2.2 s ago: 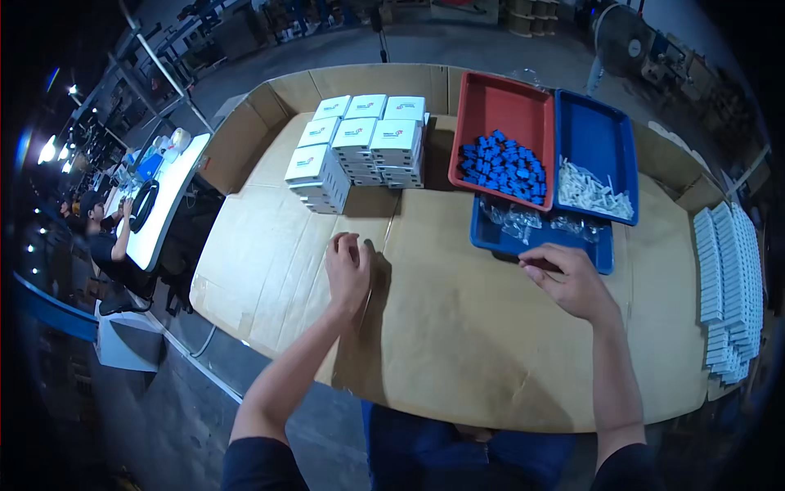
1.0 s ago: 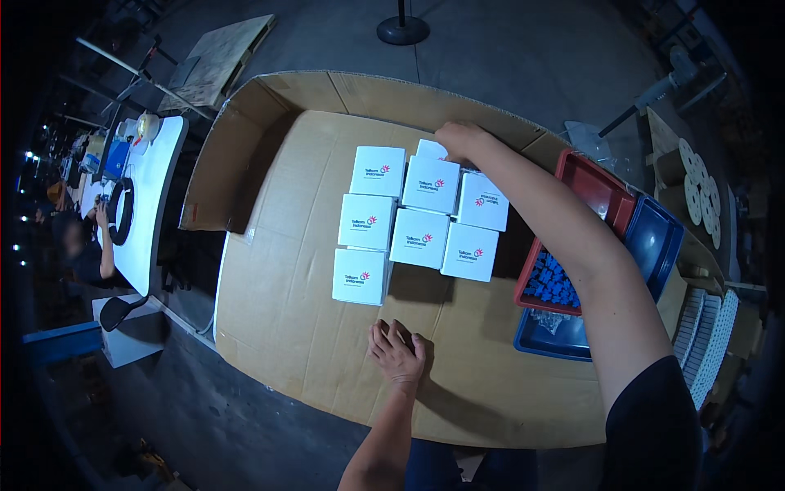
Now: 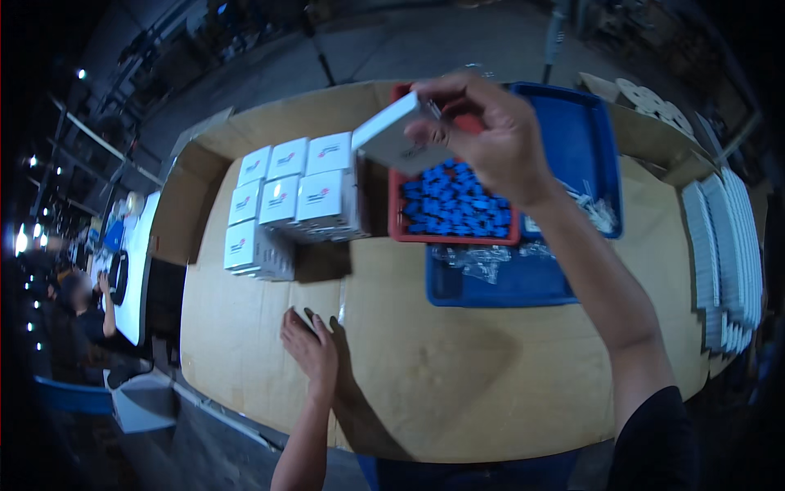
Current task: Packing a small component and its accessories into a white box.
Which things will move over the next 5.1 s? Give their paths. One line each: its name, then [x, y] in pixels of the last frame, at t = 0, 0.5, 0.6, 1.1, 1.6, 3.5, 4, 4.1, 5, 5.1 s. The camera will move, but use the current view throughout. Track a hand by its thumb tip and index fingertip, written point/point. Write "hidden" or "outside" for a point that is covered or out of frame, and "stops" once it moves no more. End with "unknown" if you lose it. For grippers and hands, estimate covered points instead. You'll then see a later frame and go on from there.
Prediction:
small white box with logo: [400, 135] [563, 424] [546, 442] [502, 479] [484, 442] [491, 450] [498, 444] [493, 442] [485, 443] [485, 444]
left hand: [315, 319]/[292, 312] [417, 380]/[452, 354] [482, 409]/[528, 382] [493, 482]/[486, 435] [462, 424]/[494, 415] [482, 444]/[503, 420] [491, 439]/[512, 429] [487, 437]/[508, 427] [478, 438]/[498, 436] [478, 438]/[498, 435]
right hand: [417, 130]/[416, 99] [579, 385]/[581, 366] [566, 409]/[565, 394] outside/[518, 445] [471, 469]/[486, 427] [473, 483]/[500, 438] [492, 471]/[506, 430] [490, 468]/[501, 429] [491, 468]/[491, 431] [491, 468]/[491, 431]

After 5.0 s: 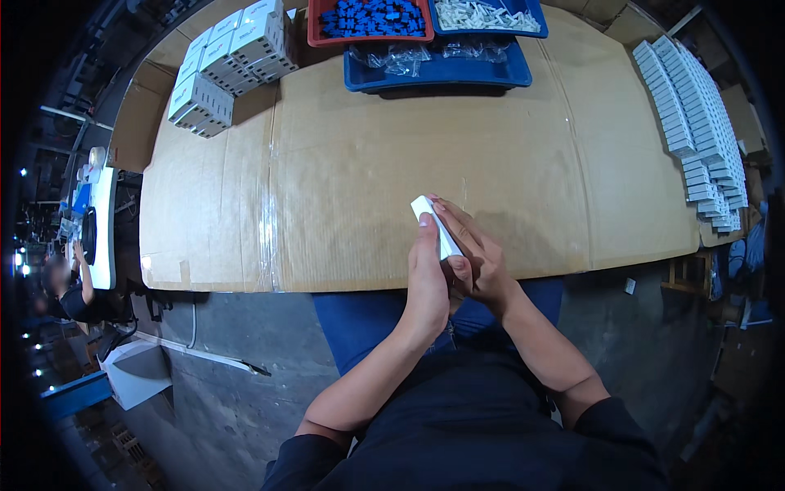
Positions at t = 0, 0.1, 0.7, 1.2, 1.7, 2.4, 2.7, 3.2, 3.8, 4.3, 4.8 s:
small white box with logo: [437, 230] [437, 230] [436, 234] [437, 235] [442, 230] [436, 228] [435, 228] [439, 229] [432, 248] [430, 248] [416, 229]
left hand: [424, 216]/[454, 228] [423, 215]/[454, 225] [421, 219]/[453, 221] [420, 226]/[451, 223] [428, 222]/[442, 207] [438, 244]/[418, 195] [435, 247]/[415, 197] [462, 263]/[412, 185] [456, 286]/[418, 201] [441, 278]/[417, 208] [388, 247]/[408, 186]
right hand: [449, 257]/[439, 205] [449, 257]/[438, 205] [453, 259]/[437, 208] [461, 264]/[438, 211] [472, 261]/[443, 203] [453, 260]/[446, 221] [457, 261]/[449, 221] [442, 235]/[435, 206] [436, 259]/[430, 217] [453, 251]/[423, 238] [434, 280]/[440, 206]

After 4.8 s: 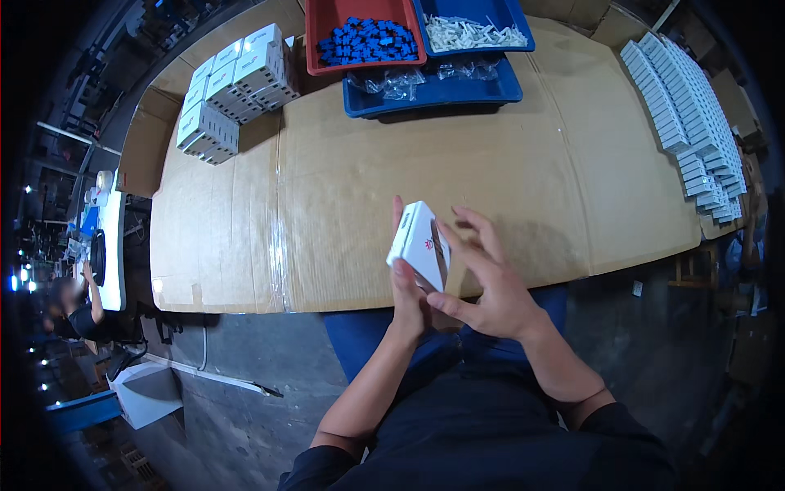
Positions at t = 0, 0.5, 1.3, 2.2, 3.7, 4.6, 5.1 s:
small white box with logo: [420, 245] [461, 276] [438, 271] [427, 255] [425, 239] [430, 249] [437, 264]
left hand: [394, 264]/[410, 206] [417, 245]/[478, 243] [413, 261]/[428, 231] [410, 242]/[436, 246] [421, 260]/[410, 208] [412, 257]/[413, 218] [427, 295]/[425, 226]
right hand: [438, 293]/[441, 223] [450, 324]/[455, 247] [462, 311]/[455, 261] [449, 276]/[445, 245] [437, 278]/[438, 231] [444, 277]/[440, 243] [462, 246]/[436, 255]

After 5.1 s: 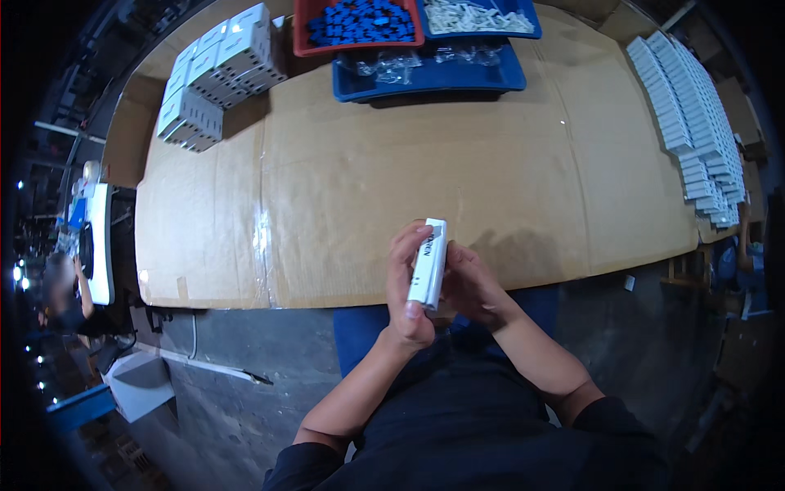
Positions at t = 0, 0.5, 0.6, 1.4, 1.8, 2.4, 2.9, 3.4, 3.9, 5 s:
small white box with logo: [428, 264] [427, 257] [422, 255] [409, 270] [412, 270] [433, 261] [430, 261] [437, 242] [414, 241] [409, 245]
left hand: [417, 301]/[416, 224] [420, 288]/[402, 216] [423, 282]/[397, 211] [407, 306]/[400, 233] [404, 298]/[397, 232] [389, 245]/[440, 233] [402, 246]/[446, 247] [425, 253]/[442, 235] [400, 241]/[413, 223] [395, 238]/[415, 230]
right hand: [455, 243]/[427, 253] [449, 238]/[422, 245] [441, 234]/[422, 236] [419, 269]/[409, 245] [423, 267]/[410, 243] [426, 304]/[426, 230] [427, 308]/[428, 235] [471, 268]/[438, 215] [438, 274]/[427, 228] [432, 266]/[424, 232]

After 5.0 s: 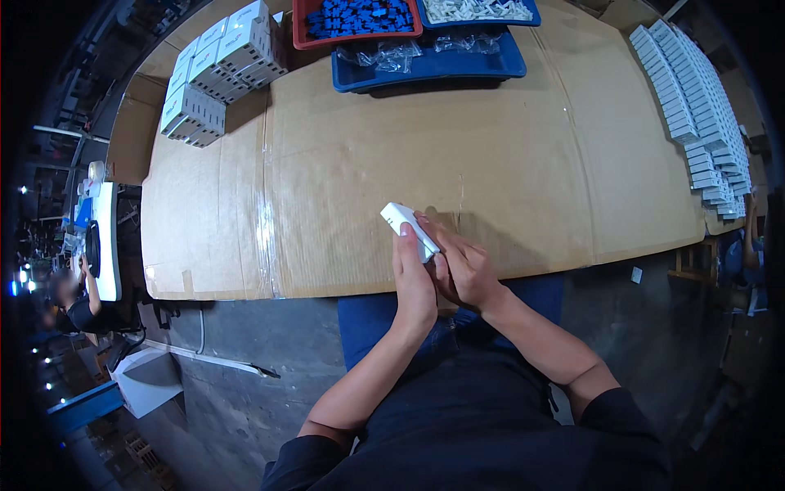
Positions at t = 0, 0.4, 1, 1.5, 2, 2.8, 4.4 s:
small white box with logo: [411, 232] [417, 226] [421, 244] [423, 244] [406, 230] [406, 232] [411, 223]
left hand: [397, 225]/[418, 218] [426, 243]/[390, 186] [403, 222]/[440, 227] [405, 230]/[437, 227] [397, 224]/[390, 194] [429, 262]/[383, 200] [412, 258]/[385, 192]
right hand: [435, 253]/[426, 218] [435, 239]/[425, 195] [421, 284]/[423, 212] [432, 276]/[423, 217] [421, 256]/[420, 212] [435, 242]/[422, 213] [432, 250]/[422, 206]

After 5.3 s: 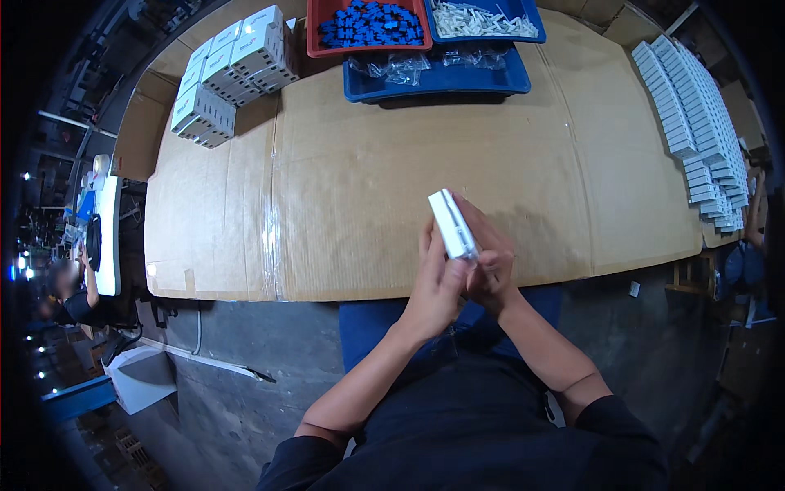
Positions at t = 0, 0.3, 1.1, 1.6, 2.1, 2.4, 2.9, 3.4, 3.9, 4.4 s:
small white box with logo: [451, 226] [420, 233] [416, 236] [424, 230] [409, 232] [409, 241] [427, 247] [426, 256] [424, 244] [441, 253]
left hand: [451, 250]/[445, 217] [420, 234]/[399, 199] [410, 233]/[431, 232] [444, 260]/[385, 196] [392, 242]/[396, 199] [386, 259]/[393, 205] [445, 275]/[403, 206] [438, 280]/[409, 222] [432, 276]/[409, 213] [409, 233]/[449, 224]
right hand: [483, 263]/[450, 201] [458, 254]/[443, 205] [440, 255]/[433, 223] [452, 232]/[433, 218] [422, 272]/[423, 226] [427, 277]/[424, 236] [432, 242]/[422, 222] [437, 254]/[418, 259] [438, 256]/[431, 228] [432, 296]/[436, 221]

